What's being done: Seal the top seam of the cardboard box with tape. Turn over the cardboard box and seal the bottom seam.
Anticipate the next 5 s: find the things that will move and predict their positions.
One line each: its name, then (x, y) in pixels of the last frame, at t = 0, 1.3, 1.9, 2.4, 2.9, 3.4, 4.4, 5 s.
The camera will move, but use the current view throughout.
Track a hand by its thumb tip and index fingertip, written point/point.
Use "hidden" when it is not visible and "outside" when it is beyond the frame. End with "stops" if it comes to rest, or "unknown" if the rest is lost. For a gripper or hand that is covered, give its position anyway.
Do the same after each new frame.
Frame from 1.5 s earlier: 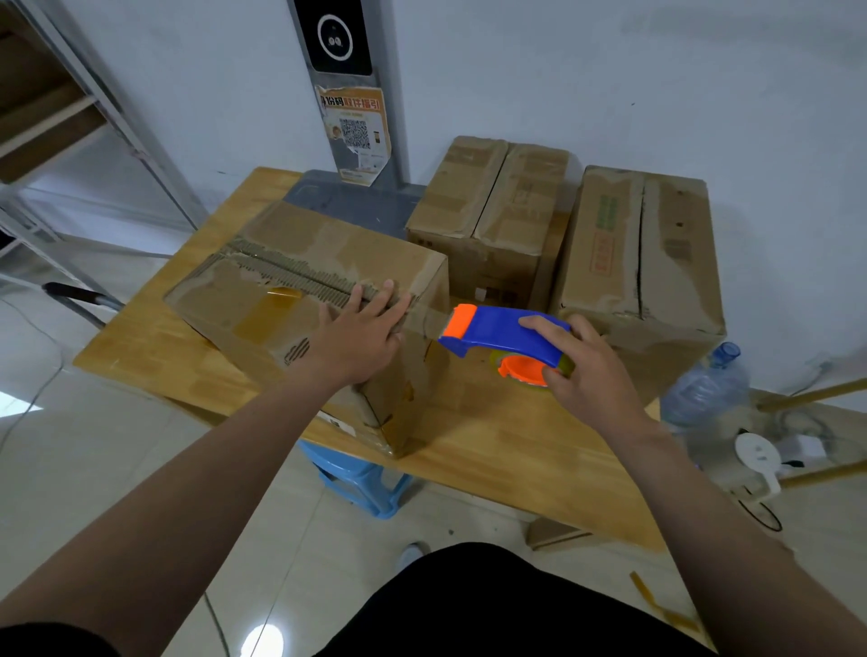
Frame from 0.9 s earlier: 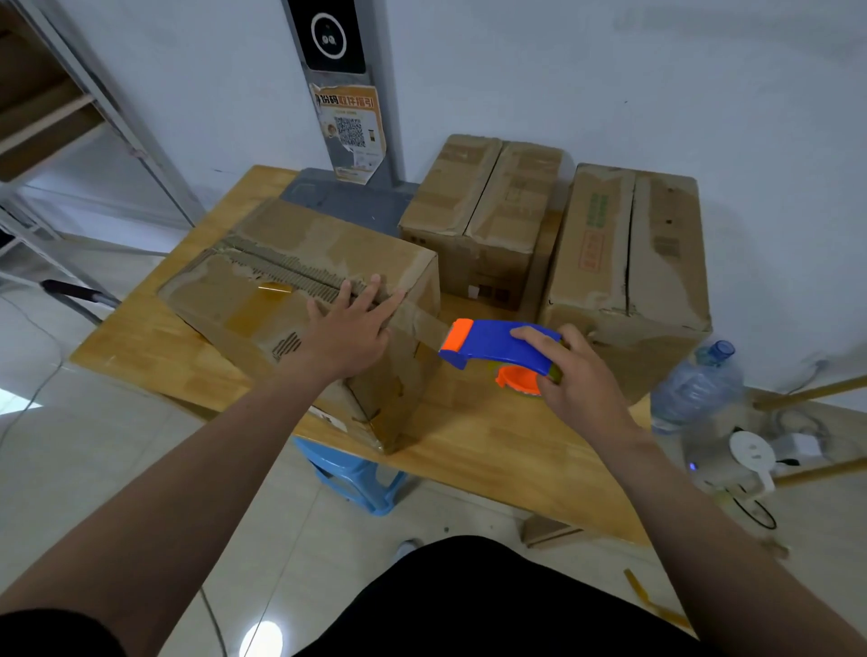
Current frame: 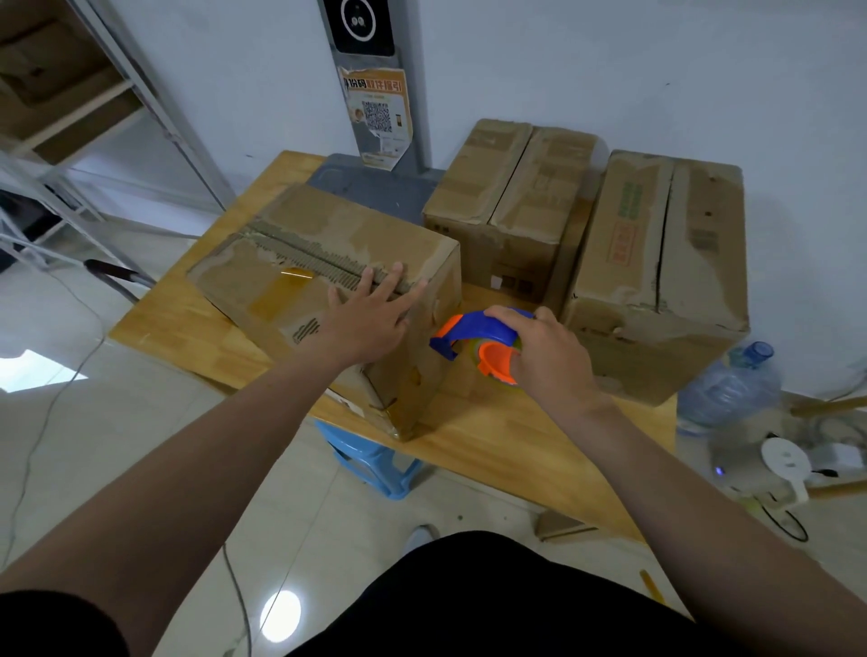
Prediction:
worn cardboard box with yellow tape patch: (341, 298) (356, 297) (342, 299) (313, 296) (305, 283) (327, 295) (326, 295) (338, 294)
blue and orange tape dispenser: (486, 343) (534, 421) (534, 409) stops
left hand: (411, 311)/(424, 276) (398, 312)/(423, 278) (408, 326)/(419, 277) (285, 244)/(286, 235) (270, 232)/(257, 217) (281, 254)/(270, 240) (295, 265)/(299, 243) (290, 264)/(279, 217)
right hand: (511, 341)/(489, 302) (563, 424)/(553, 402) (490, 335)/(478, 343) (389, 275)/(406, 294) (401, 277)/(385, 292) (431, 276)/(428, 289) (385, 285)/(420, 264) (399, 272)/(439, 240)

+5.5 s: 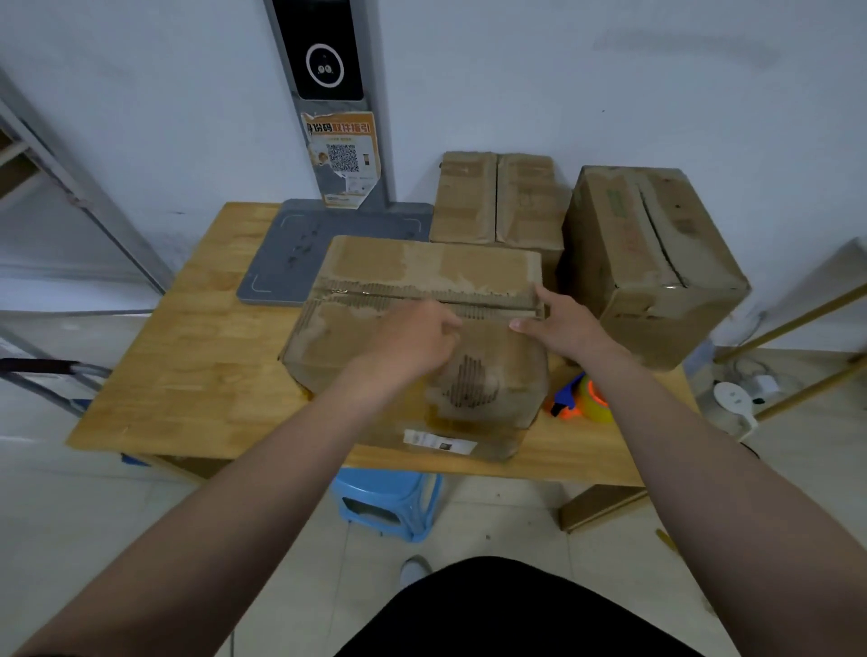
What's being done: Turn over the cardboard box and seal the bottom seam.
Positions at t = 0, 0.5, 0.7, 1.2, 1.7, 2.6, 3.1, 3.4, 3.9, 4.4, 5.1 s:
worn cardboard box with yellow tape patch: (421, 344) (460, 375) (475, 387) (499, 348) (499, 301) (490, 279) (499, 280) (497, 304) stops
blue and orange tape dispenser: (583, 400) (583, 400) (583, 400) (583, 400) (583, 400) (584, 396) (615, 380) (666, 323) (661, 244) (656, 232) (627, 258)
left hand: (454, 333)/(461, 319) (531, 443)/(518, 395) (469, 477)/(499, 412) (458, 398)/(472, 366) (473, 340)/(491, 315) (591, 276)/(571, 265) (601, 275)/(586, 267) (598, 259)/(607, 266) (593, 178)/(601, 226) (588, 200)/(599, 211) (491, 231)/(495, 262)
right hand: (510, 319)/(528, 284) (555, 386)/(555, 376) (545, 464)/(525, 404) (564, 394)/(531, 382) (557, 332)/(531, 324) (594, 379)/(581, 370) (642, 385)/(632, 363) (690, 342)/(684, 311) (680, 273)/(687, 219) (673, 260)/(682, 199) (662, 275)/(652, 221)

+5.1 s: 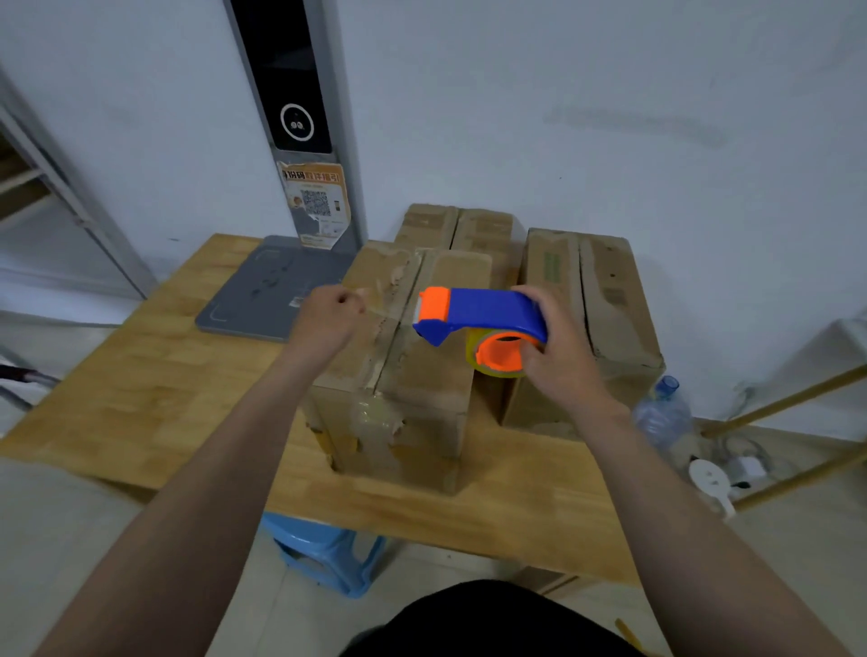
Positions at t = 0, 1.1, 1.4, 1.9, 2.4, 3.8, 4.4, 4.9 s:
worn cardboard box with yellow tape patch: (400, 363) (400, 363) (400, 363) (390, 356) (371, 358) (372, 357) stops
blue and orange tape dispenser: (485, 328) (426, 391) (415, 396) stops
left hand: (360, 289)/(359, 319) (257, 357)/(252, 384) (265, 363)/(259, 388) (290, 369)/(297, 388) (297, 337)/(287, 327) (331, 378)/(347, 340) (384, 396)/(404, 345) (378, 394)/(394, 345)
right hand: (526, 348)/(513, 293) (472, 400)/(461, 352) (465, 404)/(453, 358) (461, 404)/(449, 354) (468, 411)/(453, 358) (460, 399)/(456, 356) (455, 398)/(450, 357) (461, 419)/(433, 358)

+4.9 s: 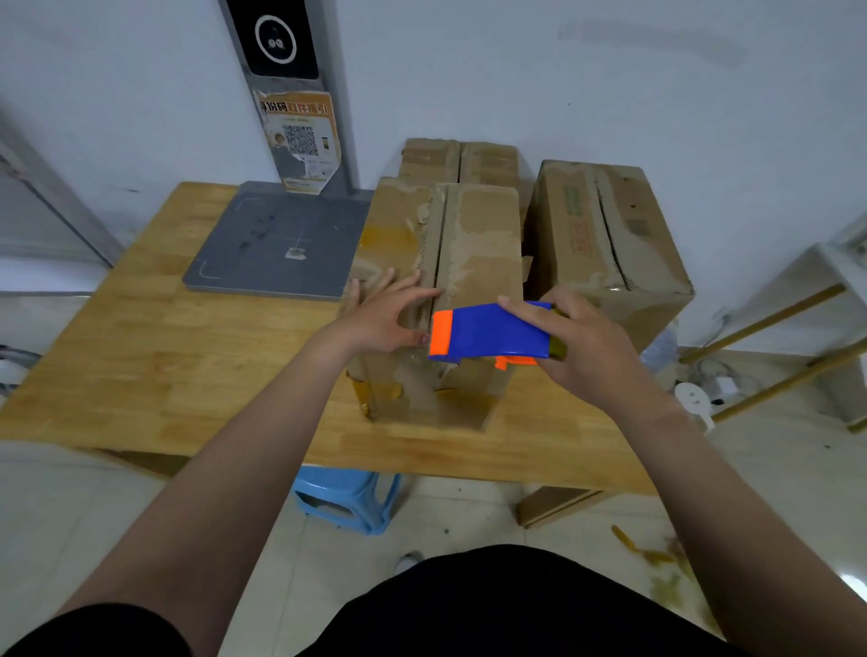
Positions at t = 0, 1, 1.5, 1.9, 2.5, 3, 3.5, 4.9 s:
worn cardboard box with yellow tape patch: (432, 301) (452, 305) (452, 306) (455, 306) (458, 306) (464, 309) (465, 307) (453, 304)
blue and orange tape dispenser: (497, 335) (577, 343) (578, 341) (576, 340) (582, 339) (581, 342) (614, 345) (604, 361)
left hand: (431, 338)/(439, 287) (438, 338)/(431, 291) (459, 339)/(431, 298) (464, 343)/(464, 286) (495, 344)/(467, 280) (490, 343)/(489, 295) (490, 343)/(489, 296) (501, 356)/(477, 302)
right hand: (530, 354)/(506, 293) (599, 353)/(587, 306) (602, 348)/(588, 306) (601, 348)/(591, 302) (601, 349)/(595, 303) (596, 358)/(593, 309) (628, 350)/(622, 311) (622, 374)/(624, 330)

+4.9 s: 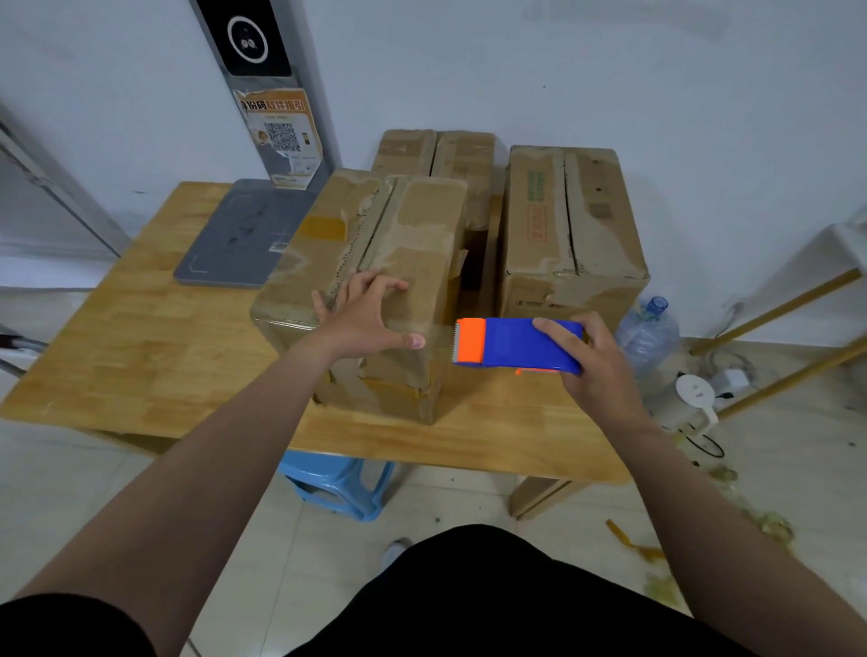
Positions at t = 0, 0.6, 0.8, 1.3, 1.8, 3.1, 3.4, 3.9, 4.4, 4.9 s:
worn cardboard box with yellow tape patch: (370, 290) (374, 289) (373, 289) (381, 287) (392, 282) (351, 292) (344, 293) (345, 292) (347, 289) (355, 288)
blue and orange tape dispenser: (520, 345) (521, 352) (513, 351) (544, 391) (527, 409) (485, 389) stops
left hand: (425, 341)/(408, 289) (430, 340)/(414, 288) (430, 341)/(414, 288) (426, 340)/(409, 288) (432, 339)/(410, 288) (331, 341)/(349, 306) (326, 346)/(329, 303) (290, 351)/(285, 299) (305, 330)/(285, 287) (313, 298)/(265, 271)
right hand: (552, 359)/(544, 314) (546, 358)/(536, 316) (542, 356)/(525, 315) (573, 374)/(542, 350) (550, 413)/(544, 389) (341, 351)/(344, 303) (346, 345)/(356, 308) (396, 347)/(416, 313) (346, 340)/(384, 301) (394, 309)/(450, 290)

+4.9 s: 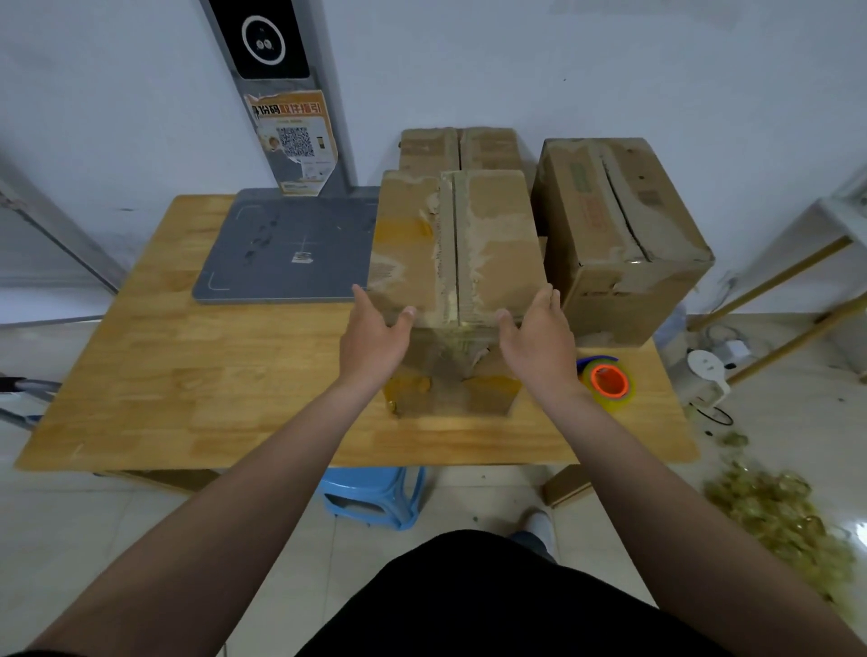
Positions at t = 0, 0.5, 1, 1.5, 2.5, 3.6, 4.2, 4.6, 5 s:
worn cardboard box with yellow tape patch: (455, 291) (455, 291) (453, 289) (451, 292) (453, 294) (404, 298) (375, 325) (338, 333) (345, 331)
left hand: (413, 305)/(352, 281) (415, 315)/(350, 290) (453, 345)/(449, 277) (374, 355)/(401, 292) (362, 345)/(405, 297) (496, 325)/(457, 272) (329, 384)/(380, 324) (434, 331)/(416, 299) (470, 356)/(436, 303)
right hand: (502, 310)/(552, 285) (516, 309)/(570, 287) (449, 324)/(460, 277) (464, 346)/(458, 281) (515, 345)/(504, 309) (496, 320)/(499, 345) (473, 295)/(458, 275) (470, 327)/(448, 332) (501, 296)/(477, 290)

